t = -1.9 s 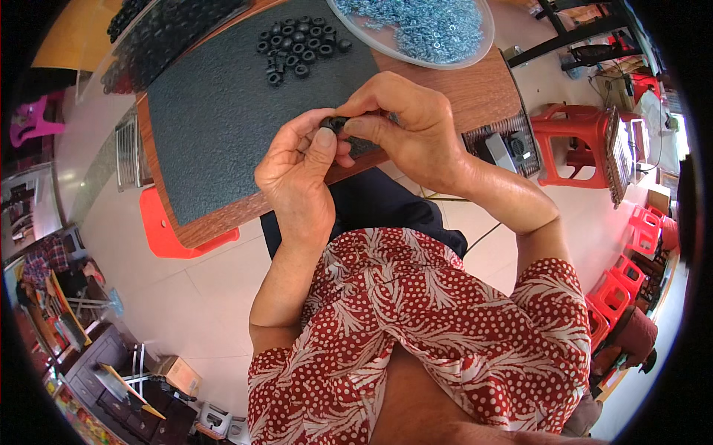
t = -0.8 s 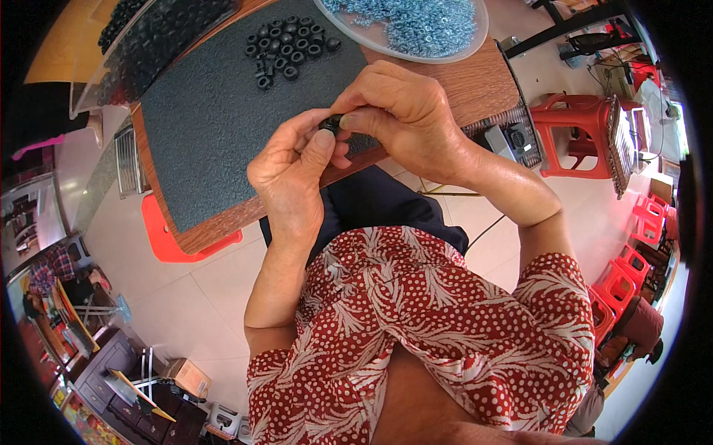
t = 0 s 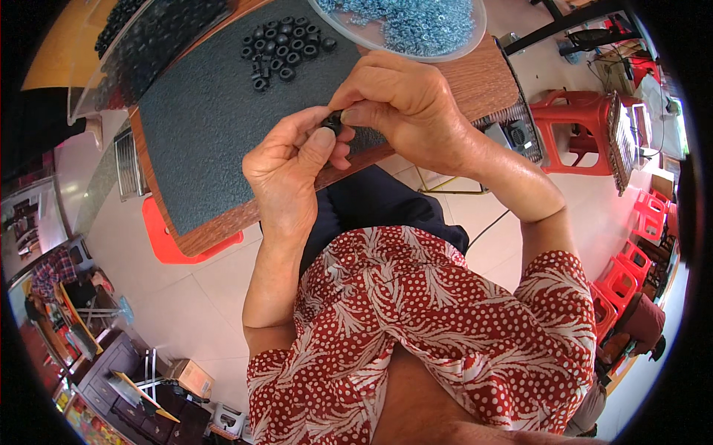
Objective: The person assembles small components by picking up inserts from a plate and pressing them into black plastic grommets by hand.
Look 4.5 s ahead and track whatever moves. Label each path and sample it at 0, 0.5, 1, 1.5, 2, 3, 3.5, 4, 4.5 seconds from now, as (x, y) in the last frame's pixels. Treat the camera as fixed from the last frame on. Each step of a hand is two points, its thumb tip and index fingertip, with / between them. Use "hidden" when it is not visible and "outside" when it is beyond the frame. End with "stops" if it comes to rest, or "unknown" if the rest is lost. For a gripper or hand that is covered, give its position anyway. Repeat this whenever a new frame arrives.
black plastic grommet: (332, 121) (336, 129) (342, 127) (335, 119) (339, 130) (336, 117) (336, 126) (343, 136) (353, 135)
left hand: (329, 127)/(330, 108) (335, 132)/(335, 112) (338, 126)/(343, 117) (320, 113)/(331, 110) (316, 118)/(337, 119) (325, 114)/(340, 112) (326, 125)/(336, 119) (330, 133)/(348, 132) (341, 126)/(359, 128)
right hand: (353, 116)/(352, 107) (356, 124)/(353, 116) (358, 125)/(355, 117) (338, 144)/(350, 112) (349, 140)/(370, 123) (343, 136)/(362, 118) (340, 146)/(358, 124) (354, 150)/(378, 133) (353, 152)/(381, 130)

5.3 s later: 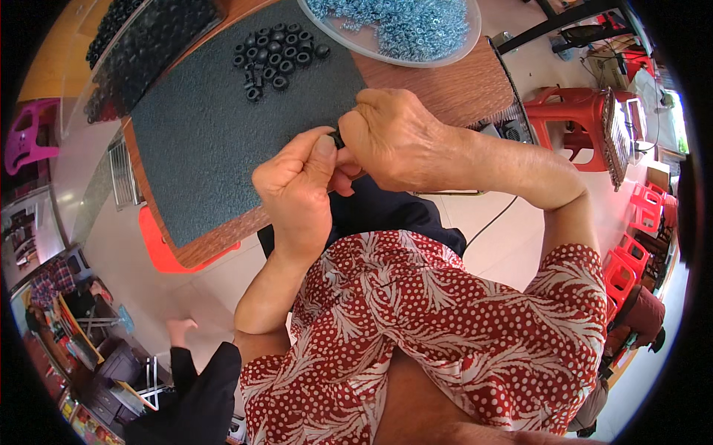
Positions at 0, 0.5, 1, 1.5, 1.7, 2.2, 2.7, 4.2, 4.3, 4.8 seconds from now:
black plastic grommet: (336, 139) (327, 128) (338, 104) hidden hidden hidden hidden (368, 97) (366, 94) (357, 91)
left hand: (329, 135)/(342, 128) (321, 124)/(333, 120) (332, 106)/(341, 99) (391, 123)/(388, 119) (393, 126)/(390, 122) (398, 122)/(391, 118) (385, 105)/(386, 98) (360, 90)/(374, 80) (359, 90)/(372, 78) (350, 93)/(360, 74)
right hand: (358, 159)/(369, 142) (348, 151)/(359, 133) (350, 133)/(362, 120) (453, 107)/(450, 104) (461, 96)/(456, 95) (480, 67)/(472, 74) (449, 95)/(444, 101) (381, 87)/(397, 101) (383, 82)/(396, 101) (381, 71)/(389, 100)

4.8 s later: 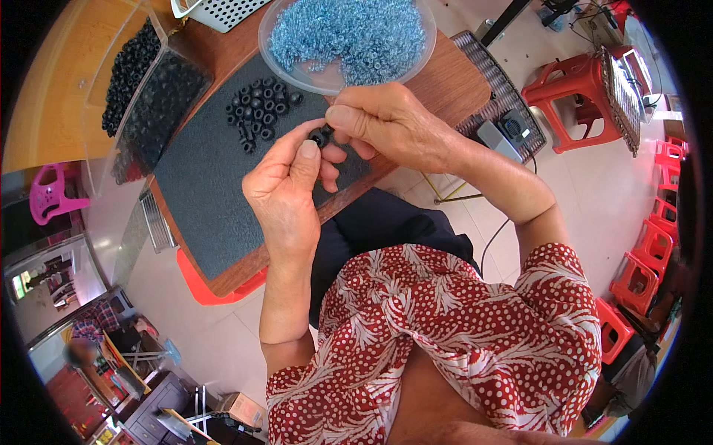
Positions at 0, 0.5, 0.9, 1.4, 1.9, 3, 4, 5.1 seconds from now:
black plastic grommet: (320, 137) (329, 149) (336, 136) hidden hidden (336, 135) hidden hidden
black plastic grommet: (248, 147) (248, 147) (248, 147) (248, 147) (248, 147) (248, 147) (241, 146) (274, 184)
left hand: (314, 140)/(322, 119) (328, 149)/(328, 130) (344, 138)/(343, 123) (390, 145)/(386, 142) (395, 146)/(390, 138) (329, 134)/(336, 113) (251, 147)/(240, 144) (276, 184)/(271, 175)
right hand: (331, 117)/(352, 136) (338, 143)/(338, 140) (358, 133)/(351, 132) (432, 98)/(435, 124) (439, 70)/(438, 104) (354, 147)/(342, 114) outside (350, 61)/(334, 60)

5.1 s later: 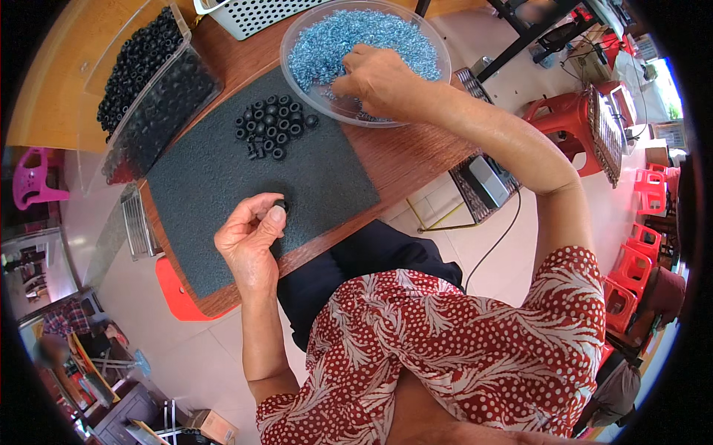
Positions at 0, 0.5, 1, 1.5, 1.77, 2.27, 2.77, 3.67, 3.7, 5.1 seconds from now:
black plastic grommet: (281, 207) (295, 209) (295, 209) (291, 187) (298, 191) (294, 197) (284, 203) (264, 213) (264, 213) (295, 199)
small translucent blue insert: hidden hidden hidden (314, 163) (308, 195) hidden hidden (268, 207) (268, 207) hidden
small black plastic plug: (253, 156) (253, 156) (253, 156) (253, 156) (253, 156) (253, 156) (253, 156) hidden hidden (299, 195)
left hand: (280, 207)/(275, 197) (293, 208)/(289, 198) (293, 205)/(292, 196) (284, 183)/(292, 169) (295, 190)/(295, 173) (295, 196)/(295, 180) (281, 201)/(287, 186) (256, 212)/(265, 193) (256, 212)/(265, 193) (289, 198)/(298, 180)
right hand: (357, 94)/(342, 91) (353, 87)/(348, 88) (348, 101)/(352, 90) (332, 165)/(336, 155) (318, 197)/(327, 188) (302, 192)/(325, 192) (289, 198)/(316, 207) (268, 159)/(264, 151) (269, 159)/(266, 151) (316, 189)/(305, 182)

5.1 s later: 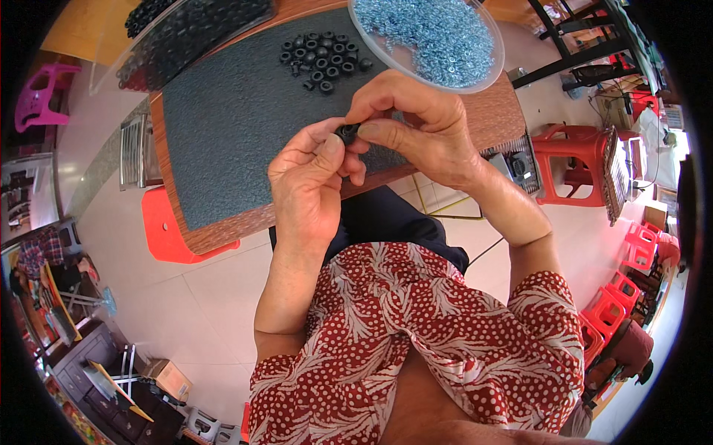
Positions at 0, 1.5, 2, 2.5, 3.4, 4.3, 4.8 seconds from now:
black plastic grommet: (344, 135) (354, 137) (353, 138) (353, 140) (363, 149) (366, 152) (368, 154)
right hand: (367, 131)/(358, 120) (378, 133)/(372, 120) (376, 135)/(370, 123) (375, 135)/(369, 128) (377, 144)/(370, 135) (369, 160)/(387, 145) (378, 166)/(395, 153)

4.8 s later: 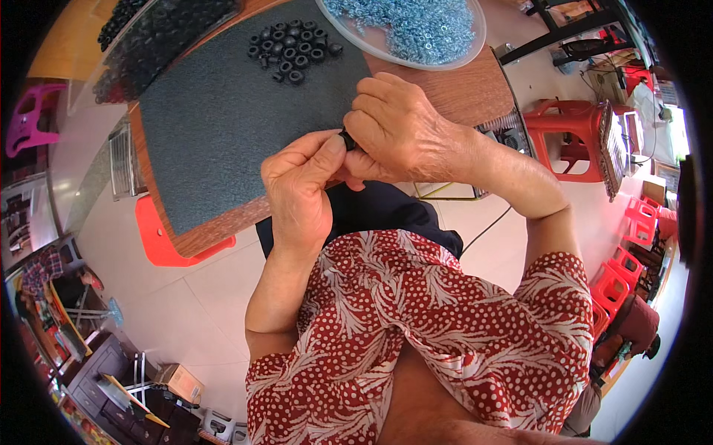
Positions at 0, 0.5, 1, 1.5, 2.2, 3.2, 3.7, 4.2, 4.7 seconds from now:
black plastic grommet: (296, 77) (296, 77) (296, 77) (296, 77) (296, 77) hidden hidden (293, 117) (296, 118)
left hand: (332, 137)/(351, 137) (327, 131)/(348, 128) (331, 130)/(345, 124) (333, 136)/(348, 134) (348, 140)/(366, 142) (302, 89)/(294, 80) (302, 114)/(307, 100) (303, 121)/(295, 105) (307, 120)/(299, 107)
right hand: (359, 152)/(375, 137) (353, 151)/(364, 131) (351, 156)/(360, 131) (360, 158)/(380, 139) (362, 168)/(386, 147) outside (380, 23)/(373, 20) (377, 33)/(379, 25) (376, 30)/(378, 25)

